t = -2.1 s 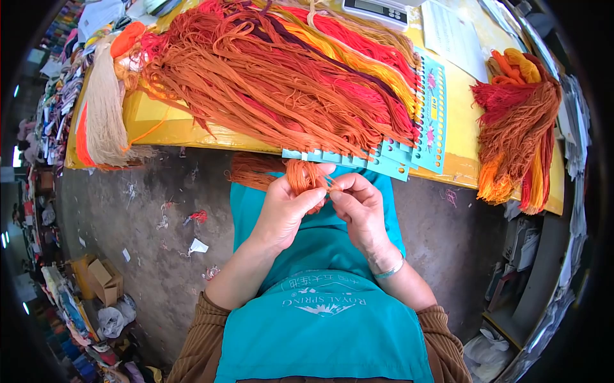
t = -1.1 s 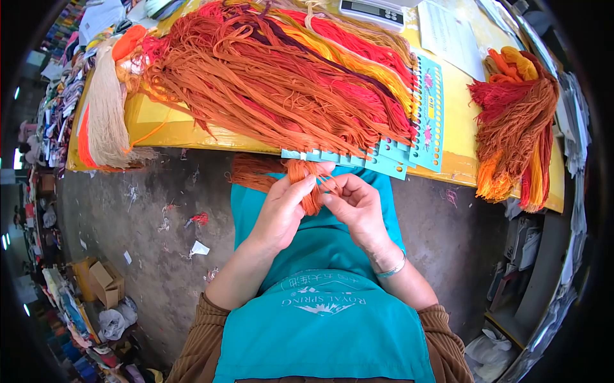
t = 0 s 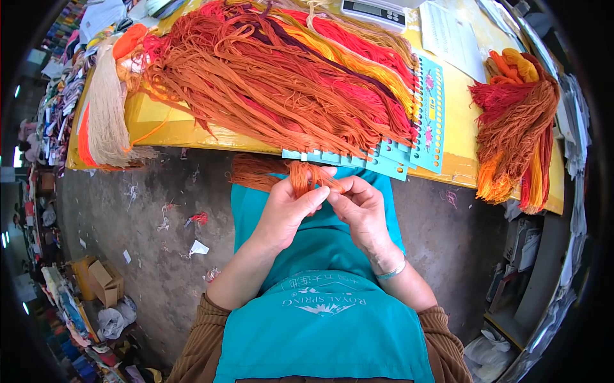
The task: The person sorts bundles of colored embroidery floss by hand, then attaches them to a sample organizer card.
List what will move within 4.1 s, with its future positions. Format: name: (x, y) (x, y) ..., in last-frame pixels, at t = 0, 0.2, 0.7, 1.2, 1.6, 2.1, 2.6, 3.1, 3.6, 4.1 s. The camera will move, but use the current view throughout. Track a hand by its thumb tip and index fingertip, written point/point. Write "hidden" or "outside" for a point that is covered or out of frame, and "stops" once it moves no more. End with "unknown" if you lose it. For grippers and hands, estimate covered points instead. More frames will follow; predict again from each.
rust-orange floss bundle: (298, 175) (297, 175) (210, 184) (167, 199) (296, 186) (311, 161) (329, 147) (336, 147) (328, 140) (333, 141)
thin bunch of orange floss strands: hidden hidden (369, 197) (457, 223) (421, 199) (382, 158) (388, 145) (386, 154) (373, 152) (372, 154)
left hand: (320, 188)/(330, 175) (318, 191)/(327, 178) (136, 166)/(136, 184) (90, 194)/(96, 189) (350, 199)/(362, 182) (376, 153)/(379, 160) (396, 148)/(391, 152) (390, 152)/(388, 152) (372, 149)/(375, 154) (382, 152)/(380, 159)
right hand: (332, 197)/(333, 195) (332, 198)/(333, 197) (475, 193)/(470, 206) (529, 210)/(528, 203) (379, 201)/(383, 166) (402, 165)/(403, 160) (407, 147)/(405, 146) (404, 157)/(403, 155) (395, 160)/(398, 153) (390, 161)/(395, 152)

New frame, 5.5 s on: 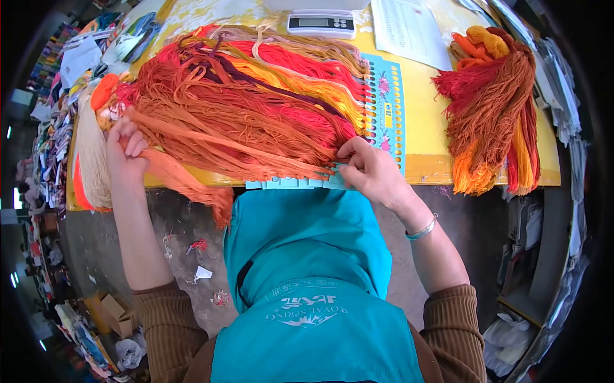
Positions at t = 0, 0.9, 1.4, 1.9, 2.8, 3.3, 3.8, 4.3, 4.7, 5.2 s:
rust-orange floss bundle: (182, 179) (241, 211) (236, 208) (238, 206) (239, 207) (239, 204) (247, 204) stops
thin bunch of orange floss strands: (230, 146) (215, 168) (215, 168) (215, 168) hidden hidden hidden hidden hidden hidden
left hand: (123, 118)/(130, 115) (250, 202)/(287, 190) (274, 213)/(277, 188) (275, 210)/(277, 185) (277, 210)/(278, 186) (261, 197)/(280, 184) (261, 196)/(290, 189) (283, 210)/(287, 190) (281, 210)/(283, 192) (278, 210)/(284, 191)
right hand: (347, 172)/(346, 160) (292, 208)/(291, 208) (290, 209)/(290, 209) (293, 207)/(293, 208) (300, 201)/(298, 203) (294, 205)/(294, 205) (285, 209)/(282, 211) (292, 211)/(293, 213) (294, 210)/(299, 211) (302, 204)/(303, 203)

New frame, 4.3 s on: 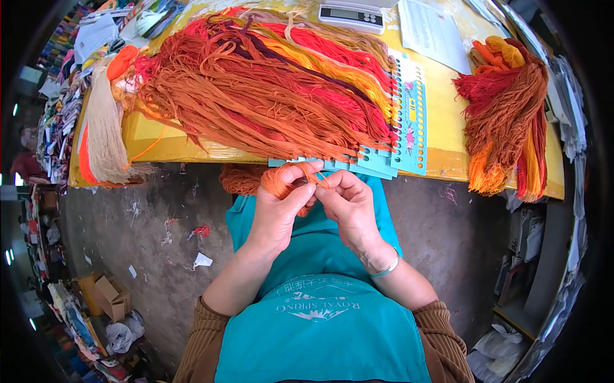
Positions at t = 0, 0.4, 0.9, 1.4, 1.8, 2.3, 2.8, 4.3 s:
rust-orange floss bundle: (272, 181) (270, 180) (270, 180) (269, 187) (246, 202) (164, 207) (313, 173) (333, 157)
thin bunch of orange floss strands: hidden hidden hidden (325, 185) (424, 207) (481, 217) (381, 196) (387, 153)
left hand: (312, 187)/(317, 167) (310, 188)/(313, 170) (306, 187)/(313, 169) (292, 208)/(296, 208) (110, 192)/(111, 204) (110, 202)/(119, 175) (378, 190)/(372, 191) (376, 163)/(375, 165)
right hand: (321, 189)/(322, 191) (323, 189)/(329, 190) (331, 183)/(333, 182) (361, 192)/(357, 195) (508, 194)/(506, 202) (504, 194)/(503, 187) (376, 207)/(376, 174) (400, 155)/(400, 155)

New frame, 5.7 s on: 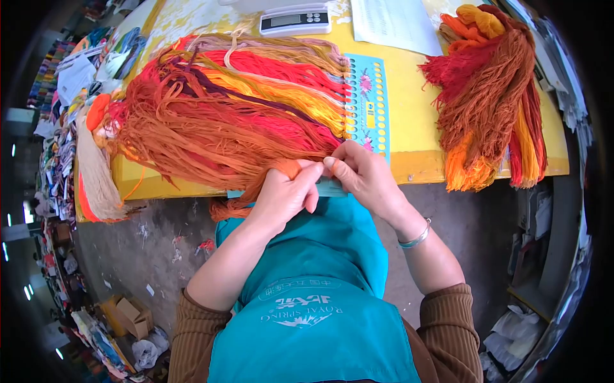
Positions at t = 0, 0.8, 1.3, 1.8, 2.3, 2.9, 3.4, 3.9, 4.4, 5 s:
rust-orange floss bundle: (269, 175) (195, 200) (193, 226) (221, 224) (221, 222) (224, 220) (225, 221) (196, 221) (158, 243) (293, 200)
thin bunch of orange floss strands: (323, 166) (235, 161) (209, 172) hidden hidden hidden hidden hidden hidden hidden
thin bunch of orange floss strands: hidden hidden hidden hidden hidden hidden hidden (339, 215) (447, 245) (352, 218)
left hand: (322, 172)/(329, 184) (139, 148)/(134, 167) (166, 196)/(205, 171) (229, 218)/(261, 200) (250, 225)/(256, 201) (256, 225)/(260, 199) (259, 225)/(263, 199) (114, 214)/(115, 226) (94, 230)/(96, 232) (342, 211)/(340, 217)
right hand: (327, 167)/(336, 165) (341, 174)/(338, 162) (333, 176)/(328, 168) (259, 226)/(259, 225) (273, 219)/(274, 220) (279, 214)/(279, 216) (270, 223)/(272, 216) (457, 206)/(453, 211) (529, 209)/(529, 202) (346, 228)/(343, 201)

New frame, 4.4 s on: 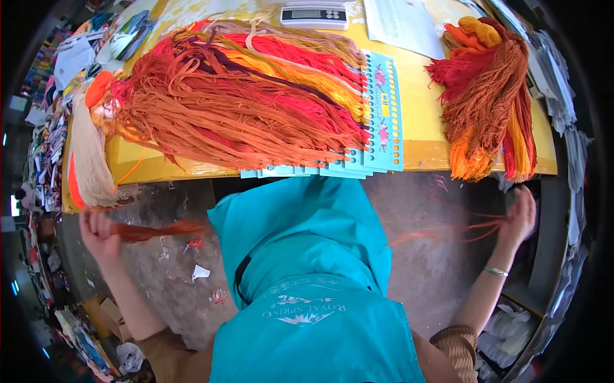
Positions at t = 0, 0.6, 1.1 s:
rust-orange floss bundle: (153, 231) (327, 170) (328, 158)
thin bunch of orange floss strands: (451, 232) (382, 190) (375, 154)
left hand: (84, 212)/(86, 214) (375, 181)/(370, 189) (360, 160)/(364, 159)
right hand: (524, 194)/(524, 189) (376, 200)/(373, 173) (384, 155)/(384, 154)

